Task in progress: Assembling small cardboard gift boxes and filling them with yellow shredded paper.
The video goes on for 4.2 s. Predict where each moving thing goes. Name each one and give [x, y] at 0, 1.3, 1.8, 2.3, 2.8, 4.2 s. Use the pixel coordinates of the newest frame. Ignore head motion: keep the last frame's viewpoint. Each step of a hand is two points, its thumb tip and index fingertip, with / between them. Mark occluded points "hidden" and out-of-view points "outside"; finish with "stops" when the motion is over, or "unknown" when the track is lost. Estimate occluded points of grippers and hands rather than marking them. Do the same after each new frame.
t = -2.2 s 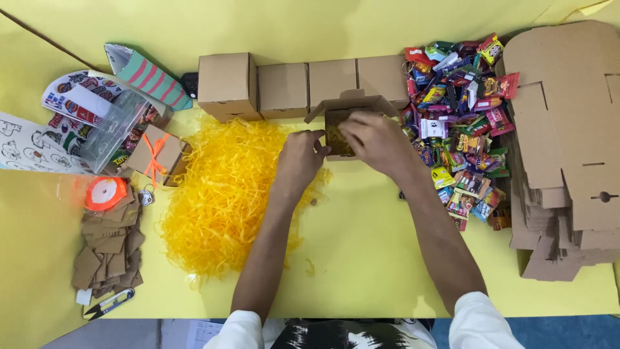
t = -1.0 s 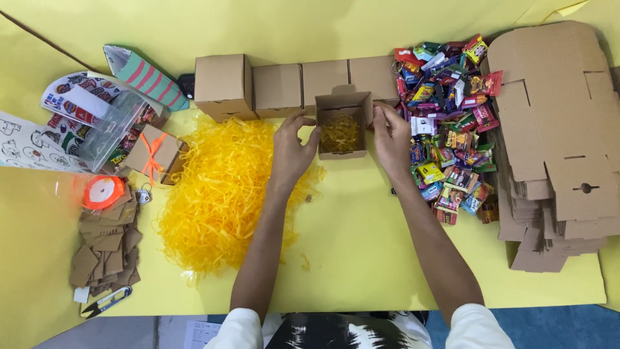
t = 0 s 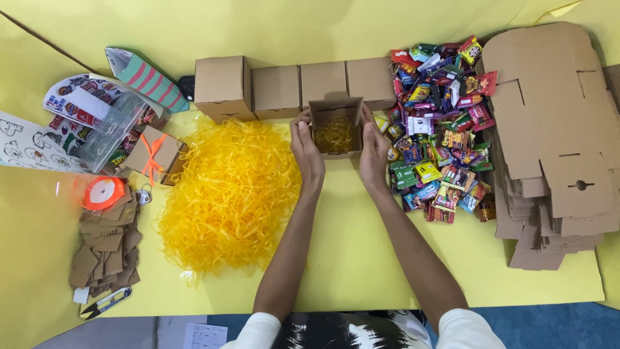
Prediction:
left hand: [300, 124]/[312, 120] [317, 131]/[314, 114] [310, 115]/[314, 110] [332, 119]/[332, 109] [336, 127]/[335, 110] [330, 140]/[319, 107]
right hand: [369, 123]/[358, 108] [343, 141]/[350, 117] [337, 147]/[352, 112] [356, 136]/[365, 114] [359, 135]/[366, 118] [354, 140]/[378, 109]

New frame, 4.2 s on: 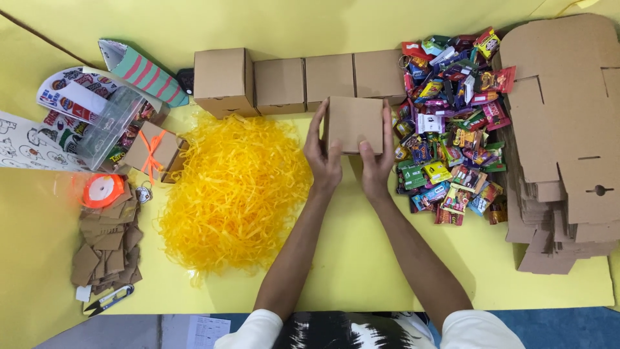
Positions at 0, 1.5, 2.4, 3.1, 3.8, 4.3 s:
small cardboard gift box with yellow filling: [355, 125] [286, 74] [276, 66] stops
foldable brown cardboard box: [565, 112] [565, 112] [565, 112] [565, 112] [565, 112] [592, 95]
left hand: [337, 142]/[325, 107] [248, 105]/[230, 89] [250, 115]/[239, 105] [451, 130]/[464, 115] [533, 127]/[517, 135] [595, 112]/[594, 114]
right hand: [362, 142]/[388, 108] [293, 100]/[321, 62] [308, 89]/[311, 70] [476, 96]/[469, 96] [555, 83]/[548, 81] [619, 88]/[613, 78]

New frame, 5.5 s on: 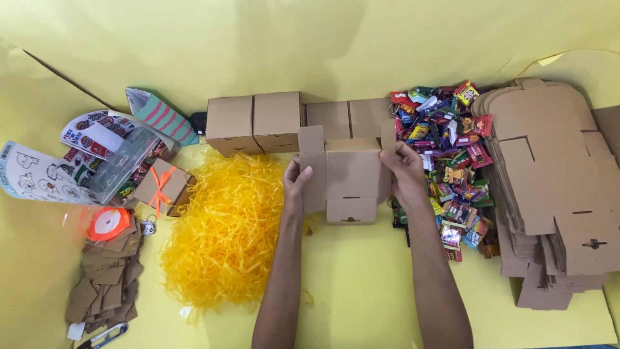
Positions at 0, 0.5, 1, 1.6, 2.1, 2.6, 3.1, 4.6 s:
foldable brown cardboard box: [350, 175] [346, 177] [353, 176] [356, 178] [353, 179] [348, 171] [341, 169] [340, 158]
left hand: [316, 166]/[312, 167] [308, 170]/[309, 174] [315, 173]/[320, 147] [326, 170]/[330, 151] [326, 167]/[330, 150] [321, 166]/[324, 153] [311, 160]/[311, 151] [316, 171]/[308, 139]
right hand: [380, 152]/[384, 150] [381, 151]/[383, 135] [394, 144]/[373, 144] [380, 146]/[371, 153] [373, 142]/[374, 147] [369, 145]/[371, 151] [360, 158]/[359, 145] [362, 180]/[369, 141]

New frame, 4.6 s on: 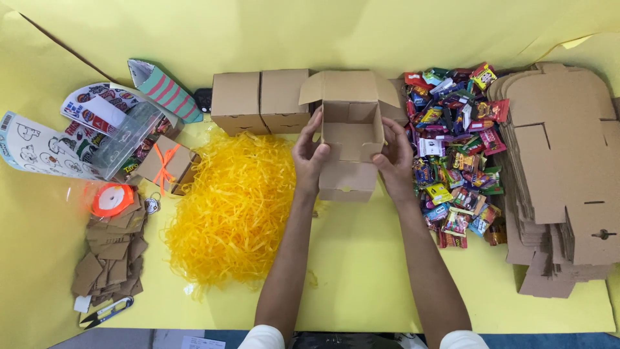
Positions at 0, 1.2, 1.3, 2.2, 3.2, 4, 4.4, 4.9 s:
left hand: [327, 147]/[319, 114] [323, 154]/[319, 126] [324, 156]/[319, 129] [329, 160]/[322, 134] [323, 160]/[318, 136] [326, 171]/[320, 146] [327, 164]/[320, 136] [353, 167]/[335, 127]
right hand: [374, 158]/[381, 117] [374, 161]/[382, 132] [378, 149]/[379, 128] [345, 177]/[379, 140] [349, 175]/[371, 158] [367, 168]/[377, 138] [368, 160]/[379, 132] [378, 164]/[392, 135]

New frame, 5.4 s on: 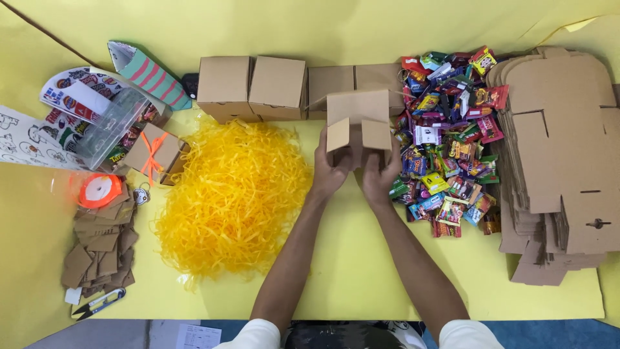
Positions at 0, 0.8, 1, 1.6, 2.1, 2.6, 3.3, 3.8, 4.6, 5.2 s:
foldable brown cardboard box: [358, 131] [359, 135] [359, 134] [372, 117] [363, 118] [365, 132] [342, 136] [337, 130] [340, 133] [342, 136]
left hand: [348, 154]/[334, 115] [356, 155]/[348, 137] [357, 149]/[343, 134] [322, 136]/[324, 97] [294, 100]/[210, 85] [301, 131]/[305, 122] [321, 129]/[312, 126] [315, 126]/[305, 120] [322, 147]/[283, 118] [319, 143]/[320, 128]
right hand: [373, 155]/[380, 128] [372, 153]/[378, 132] [364, 151]/[375, 132] [416, 119]/[409, 93] [401, 115]/[390, 102] [393, 129]/[392, 117] [360, 132]/[365, 129] [361, 138]/[367, 125] [378, 110]/[395, 86] [361, 128]/[367, 128]

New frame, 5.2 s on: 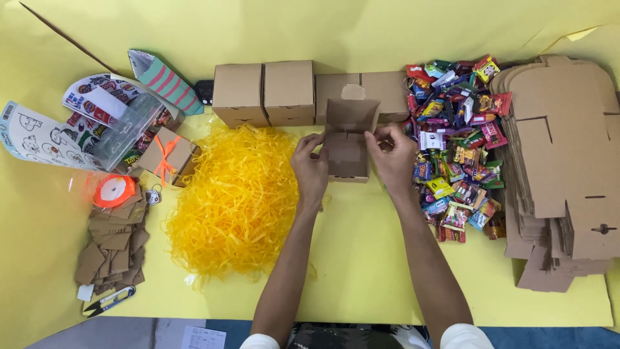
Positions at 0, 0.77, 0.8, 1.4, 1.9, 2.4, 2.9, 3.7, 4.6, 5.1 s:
foldable brown cardboard box: [348, 142] [350, 141] [350, 141] [347, 144] [348, 138] [337, 131] stops
pinch of yellow shredded paper: hidden hidden hidden hidden hidden hidden hidden [293, 147] [316, 153] [320, 149]
left hand: [326, 149]/[326, 135] [331, 139]/[324, 131] [330, 137]/[324, 131] [329, 135]/[321, 127] [335, 155]/[314, 128] [272, 138]/[271, 126] [237, 148]/[237, 141] [290, 151]/[283, 127] [311, 149]/[317, 146] [309, 143]/[316, 145]
right hand: [366, 135]/[372, 135] [368, 135]/[371, 137] [368, 135]/[371, 137] [362, 141]/[367, 142] [361, 144]/[379, 128] [314, 166]/[312, 164] [287, 161]/[280, 158] [300, 143]/[295, 151] [341, 140]/[341, 131] [330, 160]/[325, 161]

